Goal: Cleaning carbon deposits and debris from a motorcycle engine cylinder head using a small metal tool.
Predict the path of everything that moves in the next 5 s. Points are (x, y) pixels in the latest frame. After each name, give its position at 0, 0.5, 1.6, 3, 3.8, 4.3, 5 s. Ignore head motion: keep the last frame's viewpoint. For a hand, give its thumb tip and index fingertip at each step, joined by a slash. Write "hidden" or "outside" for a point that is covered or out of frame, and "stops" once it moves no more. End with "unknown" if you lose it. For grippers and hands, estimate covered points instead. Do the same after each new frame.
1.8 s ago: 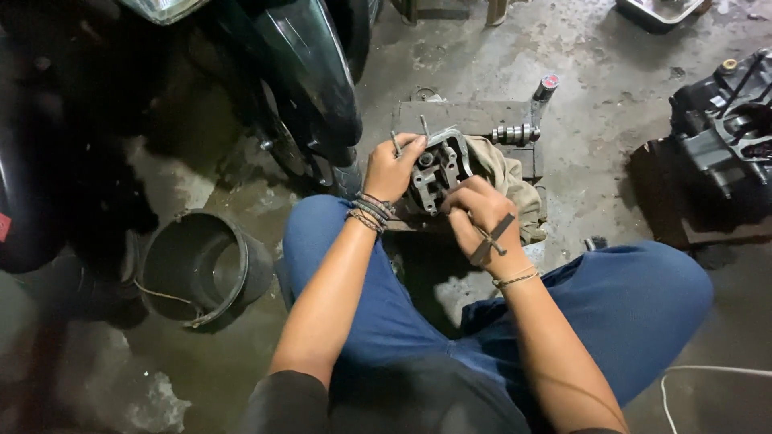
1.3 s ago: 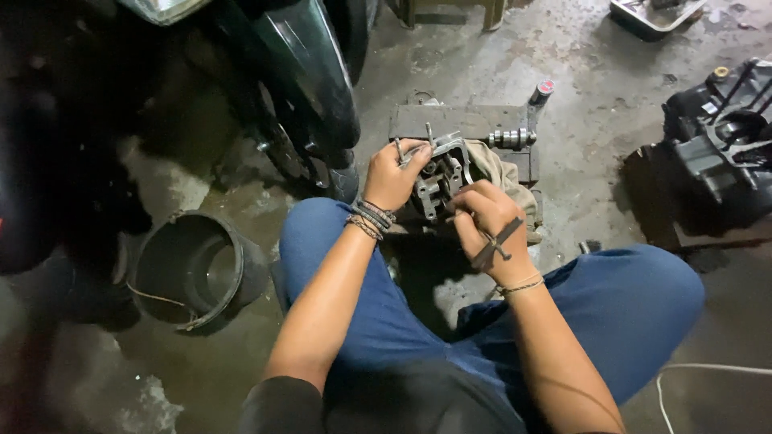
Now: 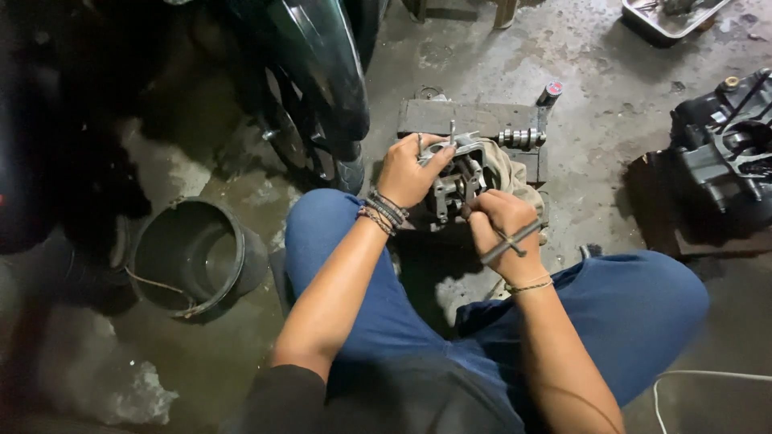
silver cylinder head: (455, 180) (455, 176) (453, 171) (433, 172) (446, 175) stops
metal T-handle tool: (498, 231) (485, 238) (505, 236) (524, 218) (523, 220) (519, 217) (509, 220)
left hand: (451, 146)/(446, 142) (444, 143)/(436, 144) (446, 168)/(426, 158) (406, 146)/(407, 156) (418, 148)/(422, 160) stops
right hand: (474, 213)/(470, 220) (470, 214)/(463, 221) (484, 209)/(472, 217) (506, 201)/(490, 203) (503, 202)/(486, 207) (494, 202)/(479, 203) (486, 202)/(469, 197)

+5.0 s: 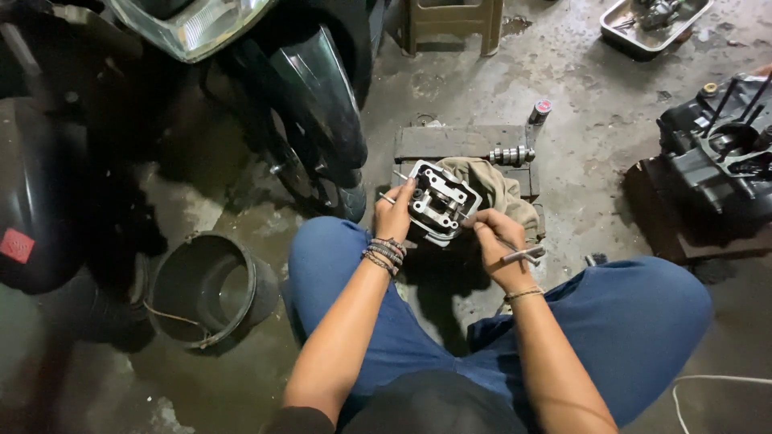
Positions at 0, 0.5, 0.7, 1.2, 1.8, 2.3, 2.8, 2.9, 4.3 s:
metal T-handle tool: (503, 242) (497, 241) (510, 232) (511, 231) (500, 247) (500, 251) (506, 249) (508, 250) (498, 262)
right hand: (479, 226)/(463, 223) (472, 224)/(459, 224) (490, 222)/(477, 223) (496, 224)/(481, 222) (484, 234)/(466, 235) (485, 233)/(473, 237) (490, 236)/(477, 240) (494, 235)/(480, 238) (480, 247)/(469, 245)

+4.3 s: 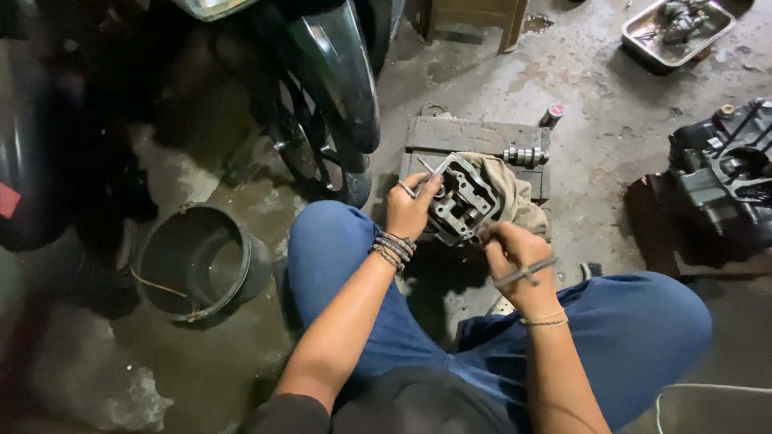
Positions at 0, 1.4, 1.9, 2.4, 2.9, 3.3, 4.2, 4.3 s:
metal T-handle tool: (511, 259) (509, 267) (512, 272) (505, 272) (506, 270) (518, 259) (522, 229) (519, 228)
left hand: (442, 179)/(432, 178) (447, 180)/(436, 178) (448, 185)/(436, 178) (446, 185)/(433, 180) (438, 173)/(431, 177) (431, 172)/(427, 179) stops
right hand: (495, 243)/(483, 240) (486, 250)/(476, 245) (494, 252)/(484, 243) (491, 247)/(478, 242) (489, 249)/(475, 243) (498, 240)/(484, 230) (496, 225)/(487, 220) (498, 222)/(488, 216)

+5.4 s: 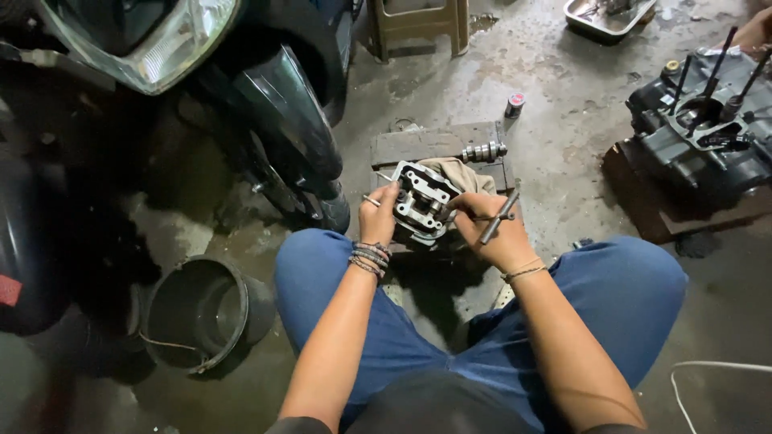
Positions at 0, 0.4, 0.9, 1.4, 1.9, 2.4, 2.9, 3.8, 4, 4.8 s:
metal T-handle tool: (482, 217) (479, 224) (488, 222) (488, 223) (487, 225) (480, 245) (491, 238) (484, 240) (481, 237) (496, 238)
right hand: (463, 215)/(452, 209) (462, 220)/(449, 214) (466, 211)/(453, 203) (465, 209)/(452, 201) (469, 210)/(458, 200) (459, 230)/(456, 224) (470, 219)/(466, 215) (464, 214)/(458, 211) (463, 213)/(457, 212) (473, 217)/(460, 215)

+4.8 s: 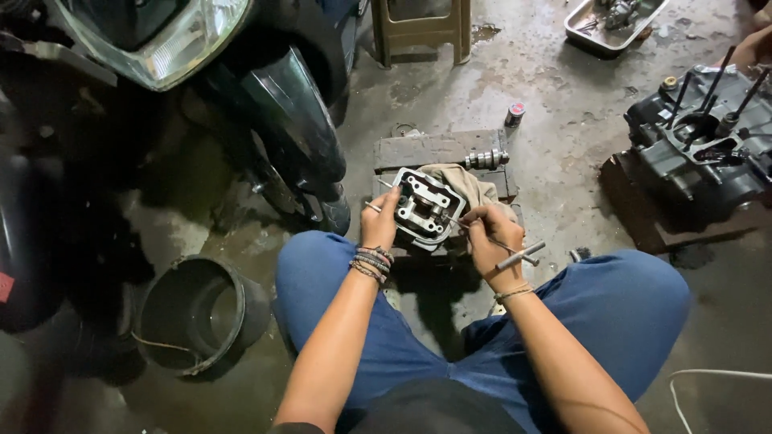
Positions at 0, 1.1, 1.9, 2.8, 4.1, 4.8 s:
metal T-handle tool: (499, 245) (485, 249) (491, 238) (485, 242) (481, 261) (483, 250)
right hand: (477, 223)/(464, 220) (461, 219)/(451, 208) (465, 217)/(462, 209) (446, 222)/(442, 212) (443, 240)/(437, 233) (445, 231)/(444, 222)

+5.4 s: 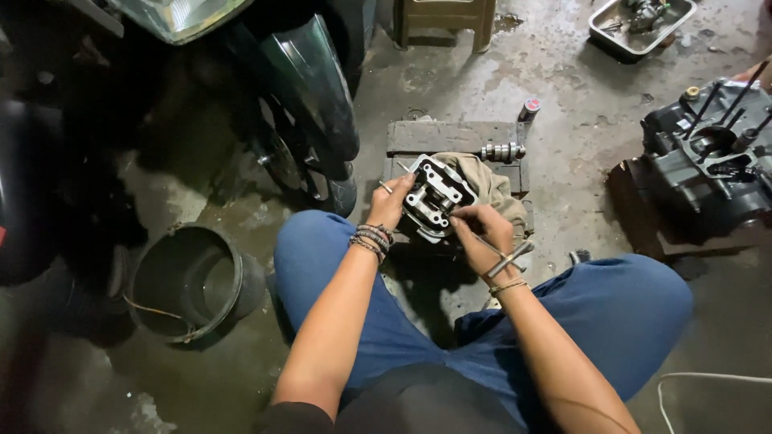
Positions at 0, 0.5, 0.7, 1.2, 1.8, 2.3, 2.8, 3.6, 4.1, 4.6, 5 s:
metal T-handle tool: (490, 246) (492, 245) (493, 244) (491, 245) (491, 244) (496, 246) (500, 245) (509, 246) (499, 246) (490, 247) (506, 254)
right hand: (453, 220)/(453, 213) (460, 214)/(458, 207) (455, 217)/(456, 210) (458, 212)/(460, 206) (456, 212)/(459, 206) (457, 222)/(458, 214) (466, 216)/(467, 208) (478, 214)/(482, 211) (469, 216)/(471, 208) (458, 216)/(463, 209) (470, 221)/(475, 214)

